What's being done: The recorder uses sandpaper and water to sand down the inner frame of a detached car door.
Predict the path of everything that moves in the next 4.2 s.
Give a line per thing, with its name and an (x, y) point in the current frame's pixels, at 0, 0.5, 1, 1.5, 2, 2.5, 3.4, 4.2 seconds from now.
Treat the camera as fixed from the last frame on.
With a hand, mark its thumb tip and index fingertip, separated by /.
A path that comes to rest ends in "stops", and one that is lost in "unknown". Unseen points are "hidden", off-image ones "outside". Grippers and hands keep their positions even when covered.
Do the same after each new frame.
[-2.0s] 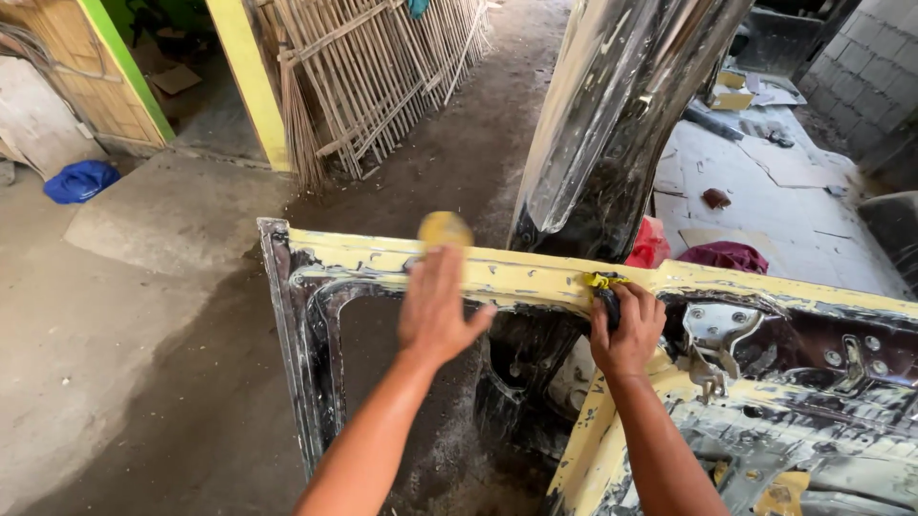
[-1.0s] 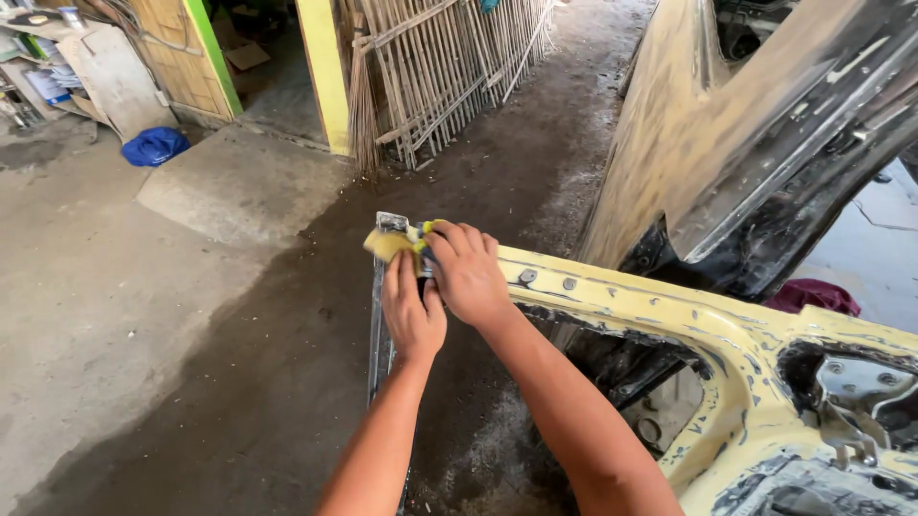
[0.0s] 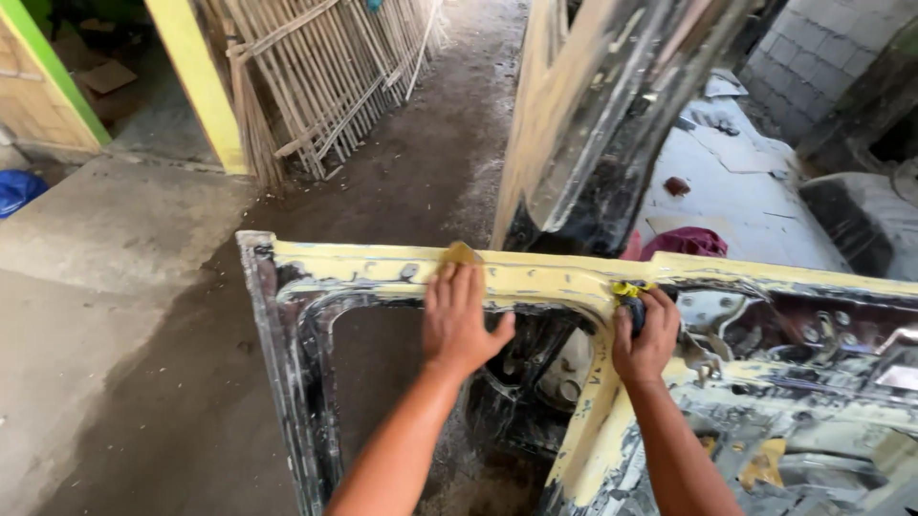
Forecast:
yellow sandpaper piece: (460, 258) (502, 248) (556, 266) (560, 264) (560, 270) (629, 273) (490, 254) (605, 264)
yellow and black sponge: (630, 302) (632, 295) (634, 298) (647, 297) (653, 304) stops
left hand: (508, 313)/(471, 264) (565, 313)/(534, 258) (620, 321)/(570, 263) (618, 321)/(569, 265) (612, 333)/(567, 270) (667, 357)/(621, 291) (558, 296)/(508, 265) (646, 316)/(595, 268)
right hand: (622, 307)/(641, 293) (624, 309)/(645, 293) (630, 307)/(647, 288) (646, 307)/(657, 290) (653, 312)/(665, 296) stops

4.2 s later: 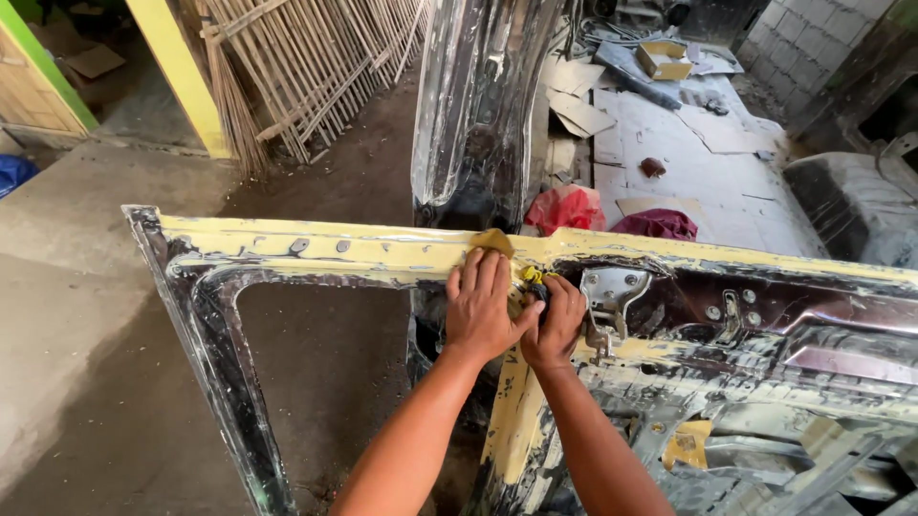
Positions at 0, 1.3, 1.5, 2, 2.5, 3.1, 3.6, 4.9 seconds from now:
yellow sandpaper piece: (491, 244) (452, 225) (457, 232) (441, 230) (465, 226) (404, 220) (275, 232) (453, 224)
yellow and black sponge: (534, 284) (533, 281) (534, 282) (534, 285) (535, 284) (534, 283) (407, 238) (527, 283)
left hand: (528, 297)/(482, 249) (500, 308)/(471, 242) (494, 297)/(459, 234) (499, 298)/(453, 235) (519, 304)/(478, 233) (469, 289)/(421, 227) (341, 273)/(286, 232) (503, 293)/(455, 236)
right hand: (533, 296)/(548, 277) (529, 294)/(543, 275) (529, 294)/(544, 274) (530, 293)/(544, 275) (527, 296)/(543, 276) (531, 293)/(546, 275) (408, 263)/(411, 234) (522, 294)/(541, 277)

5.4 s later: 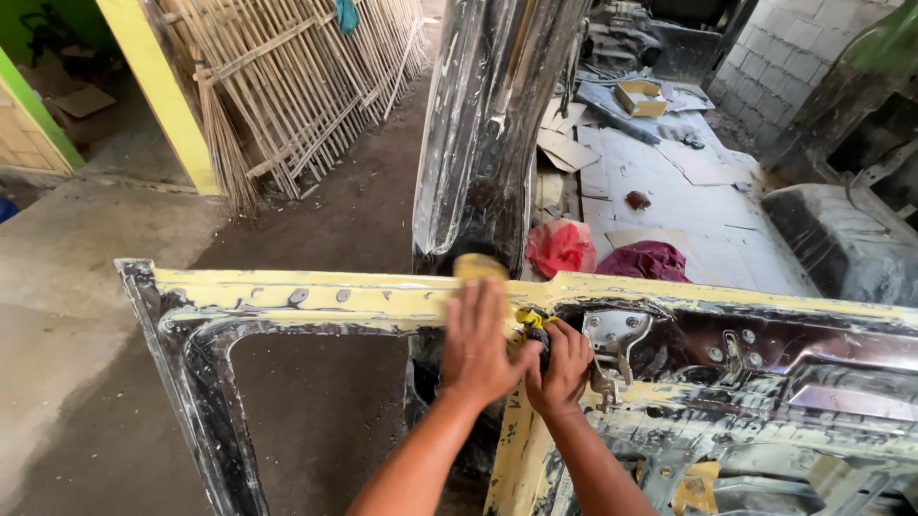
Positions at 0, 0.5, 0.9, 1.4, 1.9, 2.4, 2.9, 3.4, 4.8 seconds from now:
yellow sandpaper piece: (480, 272) (500, 271) (417, 276) (525, 280) (538, 279) (558, 281) (565, 285) (544, 286) (339, 259)
yellow and black sponge: (534, 328) (540, 328) (539, 330) (544, 330) (542, 330) (548, 334) (552, 333) (557, 333) (541, 317)
left hand: (524, 335)/(474, 281) (543, 338)/(496, 279) (484, 340)/(444, 281) (548, 379)/(527, 293) (547, 386)/(536, 293) (549, 387)/(547, 299) (553, 384)/(547, 290) (557, 381)/(543, 297) (401, 330)/(359, 270)

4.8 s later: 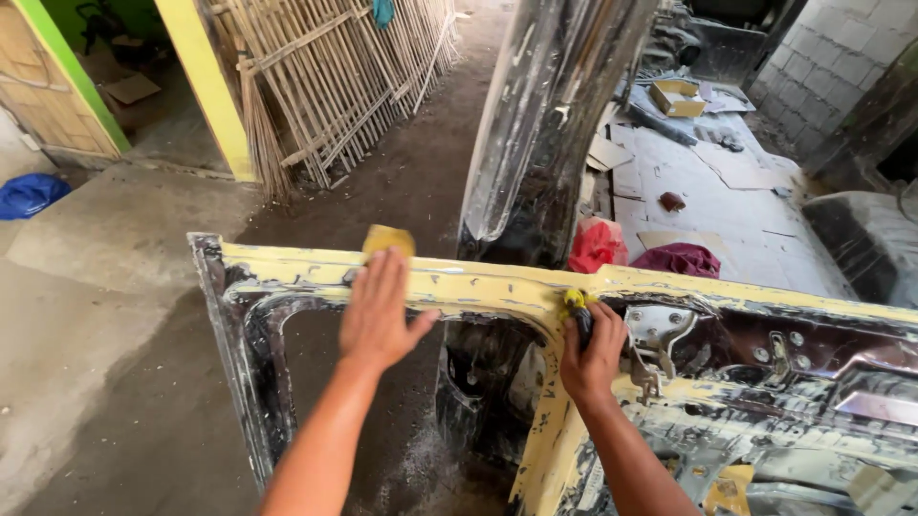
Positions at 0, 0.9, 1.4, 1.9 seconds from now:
yellow sandpaper piece: (387, 242) (283, 249) (319, 248) (533, 272)
yellow and black sponge: (578, 310) (479, 265) (469, 267) (577, 304)
left hand: (442, 313)/(404, 254) (333, 295)/(300, 256) (369, 300)/(335, 262) (538, 321)/(544, 285)
right hand: (564, 321)/(580, 303) (475, 277)/(482, 254) (459, 293)/(457, 271) (575, 310)/(590, 300)

